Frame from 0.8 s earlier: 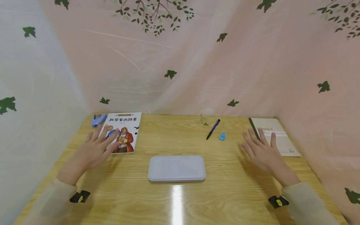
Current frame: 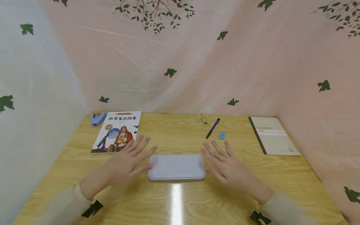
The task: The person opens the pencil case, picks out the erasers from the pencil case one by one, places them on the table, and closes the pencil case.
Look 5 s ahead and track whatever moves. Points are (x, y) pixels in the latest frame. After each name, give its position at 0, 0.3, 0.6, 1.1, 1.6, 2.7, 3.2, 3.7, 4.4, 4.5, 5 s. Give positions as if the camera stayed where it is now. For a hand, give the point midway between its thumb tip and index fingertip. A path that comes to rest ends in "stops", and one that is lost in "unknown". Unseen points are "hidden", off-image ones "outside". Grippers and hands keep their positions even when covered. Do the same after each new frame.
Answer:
pale lavender pencil case: (177, 167) (176, 167) (175, 167) (174, 168) (175, 168) (174, 162) stops
left hand: (154, 156) (162, 166) (159, 168) (159, 168) (160, 168) (151, 158) (152, 157) stops
right hand: (204, 158) (191, 161) (188, 168) (188, 168) (188, 168) (200, 142) (200, 144) (199, 157) (193, 161) stops

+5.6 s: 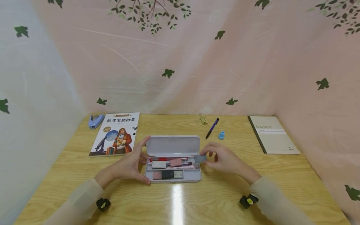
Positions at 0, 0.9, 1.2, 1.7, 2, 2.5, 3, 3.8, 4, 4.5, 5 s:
gray eraser: (200, 159) (211, 156) stops
pink eraser: (176, 162) (176, 162) (176, 162) (176, 162) (176, 162) (176, 162) (176, 163) (177, 164) (180, 162) (207, 153) (225, 153)
right hand: (204, 160) (214, 157) (215, 154) (207, 150) (194, 156) (180, 162) (178, 162) (179, 162) (182, 161) (209, 153) (226, 152)

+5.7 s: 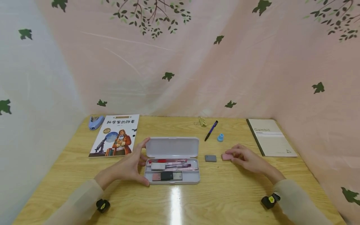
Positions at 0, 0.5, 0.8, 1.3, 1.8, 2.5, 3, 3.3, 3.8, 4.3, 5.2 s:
white eraser: (158, 166) (158, 166) (158, 166) (158, 166) (158, 166) (158, 166) (158, 166) (158, 166) (158, 165) (165, 164) (232, 156)
right hand: (228, 155) (228, 155) (227, 149) (192, 148) (164, 162) (160, 166) (160, 165) (160, 165) (160, 164) (168, 162) (236, 156)

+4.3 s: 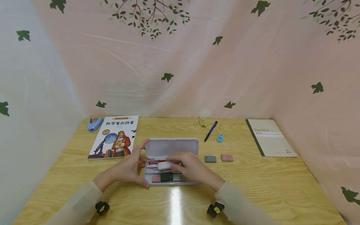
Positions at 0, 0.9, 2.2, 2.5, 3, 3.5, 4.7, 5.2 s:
white eraser: (165, 165) (232, 156) (241, 157) stops
right hand: (168, 163) (236, 156) (244, 154) (236, 152) (194, 164) (171, 174) (169, 178) (170, 178)

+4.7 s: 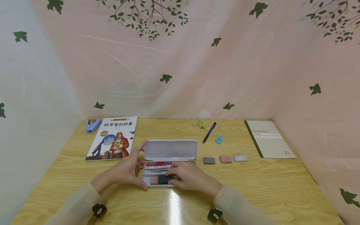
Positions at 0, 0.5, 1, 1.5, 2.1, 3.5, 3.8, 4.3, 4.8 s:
black eraser: (164, 179) (165, 180) (170, 176) (195, 170) (213, 170) stops
right hand: (167, 179) (168, 179) (174, 176) (199, 171) (216, 171) (198, 169) (176, 176) (169, 179) (171, 179)

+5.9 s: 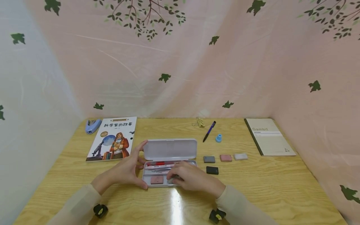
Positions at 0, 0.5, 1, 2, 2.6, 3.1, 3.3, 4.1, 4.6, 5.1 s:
grayish off-white eraser: (172, 180) (172, 179) (205, 169) (230, 171) stops
right hand: (170, 180) (170, 176) (203, 166) (228, 169) (218, 165) (175, 173) (162, 182) stops

